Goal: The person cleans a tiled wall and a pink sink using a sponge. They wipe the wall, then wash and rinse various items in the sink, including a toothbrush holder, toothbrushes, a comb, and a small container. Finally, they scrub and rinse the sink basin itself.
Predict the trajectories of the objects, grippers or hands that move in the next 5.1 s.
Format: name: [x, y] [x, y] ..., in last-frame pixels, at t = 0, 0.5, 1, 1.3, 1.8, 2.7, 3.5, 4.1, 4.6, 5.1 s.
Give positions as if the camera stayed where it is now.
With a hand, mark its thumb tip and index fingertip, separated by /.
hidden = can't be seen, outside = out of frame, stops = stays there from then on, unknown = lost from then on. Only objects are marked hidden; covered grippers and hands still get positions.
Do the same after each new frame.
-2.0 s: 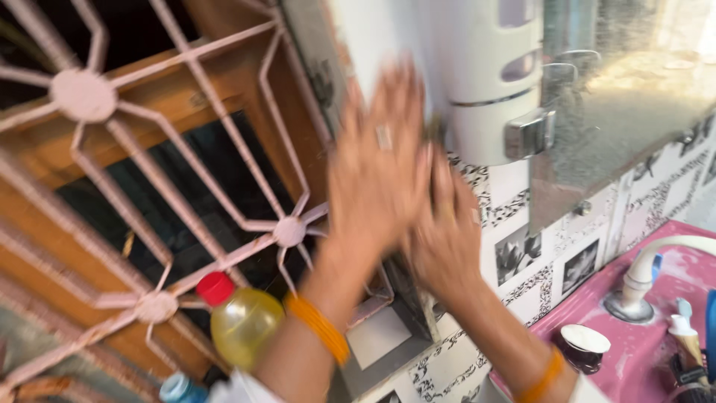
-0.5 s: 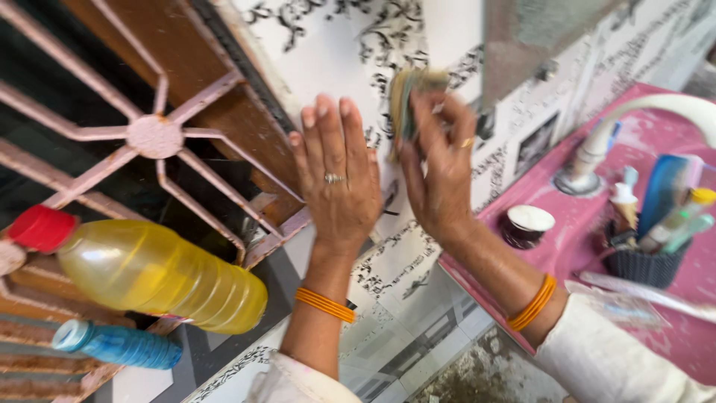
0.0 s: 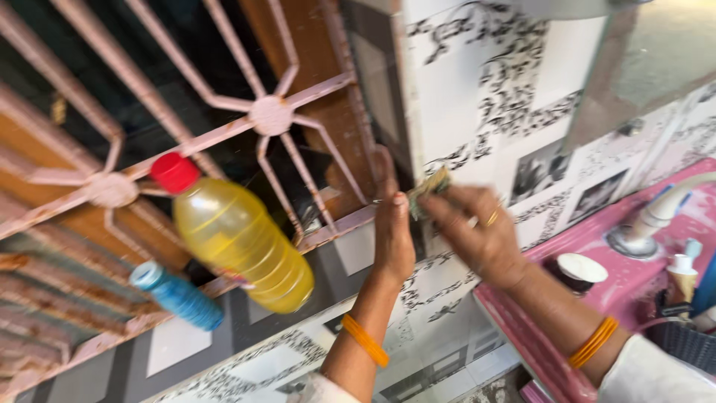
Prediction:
yellow-green scrub sponge: [428, 190] [433, 96] [399, 184] [387, 214] [377, 220] [358, 231] [223, 300] [103, 356] [296, 253] [231, 292]
full red-capped bottle of yellow liquid: [238, 238] [238, 238] [238, 238] [238, 238] [238, 238] [262, 224] [41, 394] outside outside outside
left hand: [399, 198]/[385, 149] [374, 239]/[370, 212] [346, 237]/[347, 208] [344, 247]/[348, 215] [366, 267]/[358, 226] [324, 258]/[270, 256] outside/[70, 400] [27, 387]/outside [47, 375]/outside [208, 339]/[217, 309]
right hand: [439, 217]/[426, 198] [423, 159]/[411, 146] [413, 78]/[384, 33] [400, 241]/[383, 215] [370, 280]/[361, 256] [357, 273]/[351, 249] [201, 347]/[201, 296] outside/[84, 365] [306, 289]/[303, 262] [249, 330]/[246, 303]

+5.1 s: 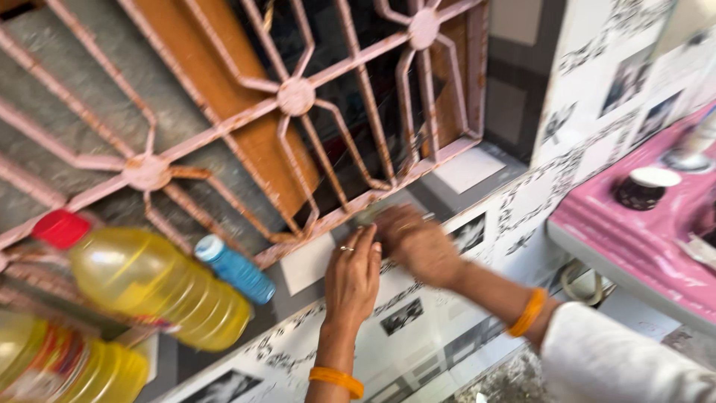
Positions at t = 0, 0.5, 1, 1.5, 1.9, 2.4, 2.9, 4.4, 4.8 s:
yellow-green scrub sponge: [375, 216] [467, 158] [382, 218] [463, 166] [347, 236] [370, 218] [464, 155] [425, 191] [495, 173]
small blue bottle: [236, 270] [236, 270] [236, 270] [236, 270] [236, 270] [236, 270] [236, 270] [282, 250] [434, 156]
left hand: [375, 246]/[369, 228] [379, 219]/[373, 201] [327, 218]/[343, 201] [341, 211]/[358, 200] [302, 233]/[318, 215] [303, 233]/[317, 221] [340, 241]/[336, 228] [315, 253]/[283, 252] [452, 170]/[429, 164]
right hand: [396, 246]/[389, 224] [455, 194]/[460, 179] [405, 221]/[394, 203] [458, 186]/[466, 155] [367, 268]/[352, 249] [390, 258]/[372, 243] [467, 186]/[457, 166] [453, 209]/[434, 191] [513, 185]/[501, 173]

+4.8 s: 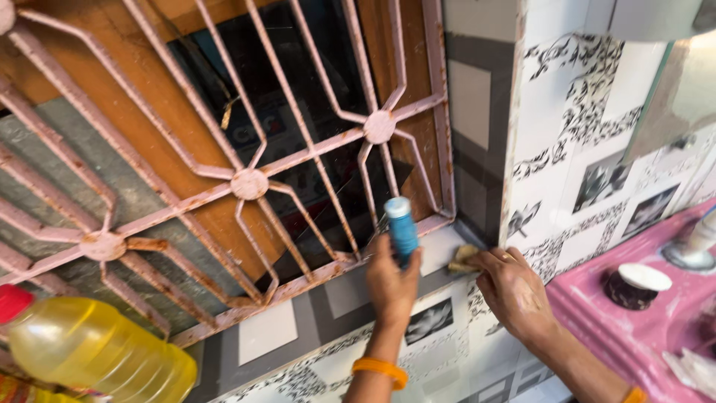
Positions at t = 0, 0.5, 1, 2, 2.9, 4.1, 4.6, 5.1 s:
yellow-green scrub sponge: [465, 260] [477, 266] [302, 313] [495, 291] [187, 360] outside outside [217, 345]
full red-capped bottle of yellow liquid: [95, 351] [95, 351] [95, 351] [416, 202] [296, 284] stops
small blue bottle: [402, 232] [462, 204] stops
left hand: [419, 250]/[395, 240] [453, 235]/[423, 216] [144, 365]/outside [450, 242]/[408, 227] outside outside outside outside
right hand: [483, 277]/[472, 260] [495, 277]/[484, 256] [318, 338]/[307, 324] [516, 297]/[499, 280] outside/[165, 368] outside outside [206, 399]/[207, 346]

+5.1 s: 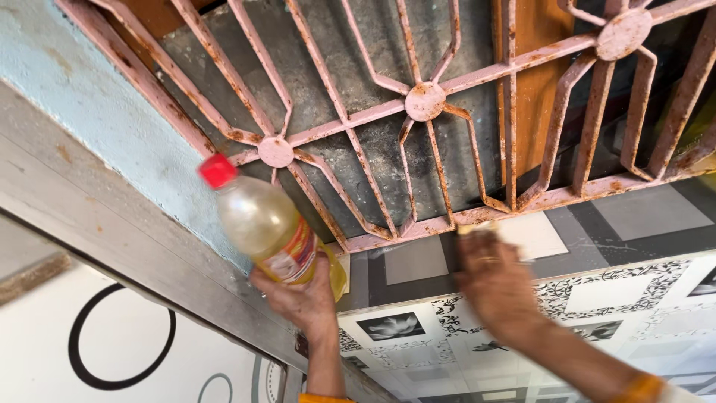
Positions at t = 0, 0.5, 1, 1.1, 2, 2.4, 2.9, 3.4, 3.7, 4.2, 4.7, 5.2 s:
yellow-green scrub sponge: [475, 231] [359, 284] [594, 223] [470, 257] [463, 336] [475, 338] [526, 312] [632, 285] [685, 239] outside outside [372, 329]
half-full red-capped bottle of yellow liquid: [272, 232] [279, 218] [294, 217] [292, 223] [322, 225] stops
left hand: [321, 250]/[263, 252] [325, 235]/[268, 241] [344, 241]/[283, 243] [347, 249]/[280, 253] [335, 339]/[327, 297] [368, 360]/[347, 326] [526, 252]/[508, 230] [583, 240]/[559, 214] [663, 219]/[640, 193] [695, 217]/[672, 187] [582, 269]/[564, 237] [381, 389]/[364, 357]
right hand: [462, 276]/[464, 230] [342, 339]/[332, 309] [566, 291]/[585, 229] [495, 313]/[483, 278] [503, 321]/[462, 336] [512, 319]/[487, 318] [557, 329]/[530, 324] [684, 265]/[647, 267] outside/[704, 254] outside outside [420, 338]/[385, 333]

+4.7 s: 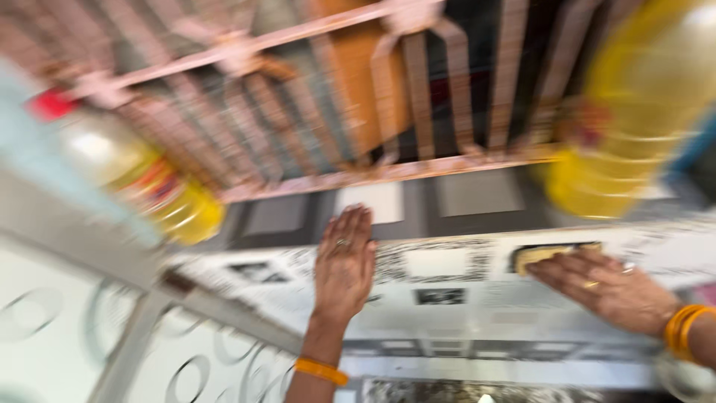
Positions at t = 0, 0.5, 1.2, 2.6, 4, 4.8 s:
yellow-green scrub sponge: [548, 257] [201, 272] [283, 306] [407, 252] [532, 241] outside
left hand: [371, 241]/[367, 209] [149, 325]/[156, 295] [148, 299]/[146, 269] [382, 237]/[379, 205] [459, 238]/[491, 209] [516, 264]/[558, 251]
right hand: [581, 288]/[531, 266] [249, 285]/[212, 276] [316, 316]/[290, 311] [433, 281]/[405, 272] [537, 273]/[524, 245] [681, 237]/outside

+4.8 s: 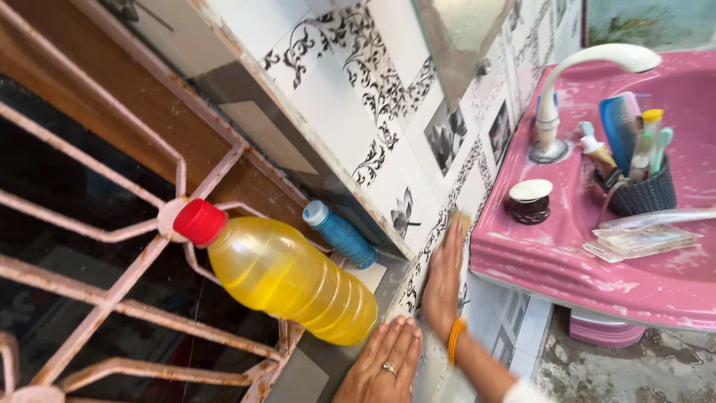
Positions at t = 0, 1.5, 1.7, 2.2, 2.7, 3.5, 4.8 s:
yellow-green scrub sponge: [460, 224] [452, 184] [478, 162] [445, 189] [474, 116] [495, 164] [450, 109]
left hand: [408, 371]/[412, 330] [411, 330]/[411, 326] [406, 328]/[409, 319] [395, 305]/[396, 282] [442, 194]/[423, 151] [472, 162]/[457, 111] [399, 126]/[372, 66]
right hand: [440, 250]/[456, 220] [434, 210]/[453, 177] [461, 177]/[479, 156] [421, 202]/[446, 174] [449, 144]/[466, 118] [469, 165]/[484, 149] [416, 153]/[436, 116]

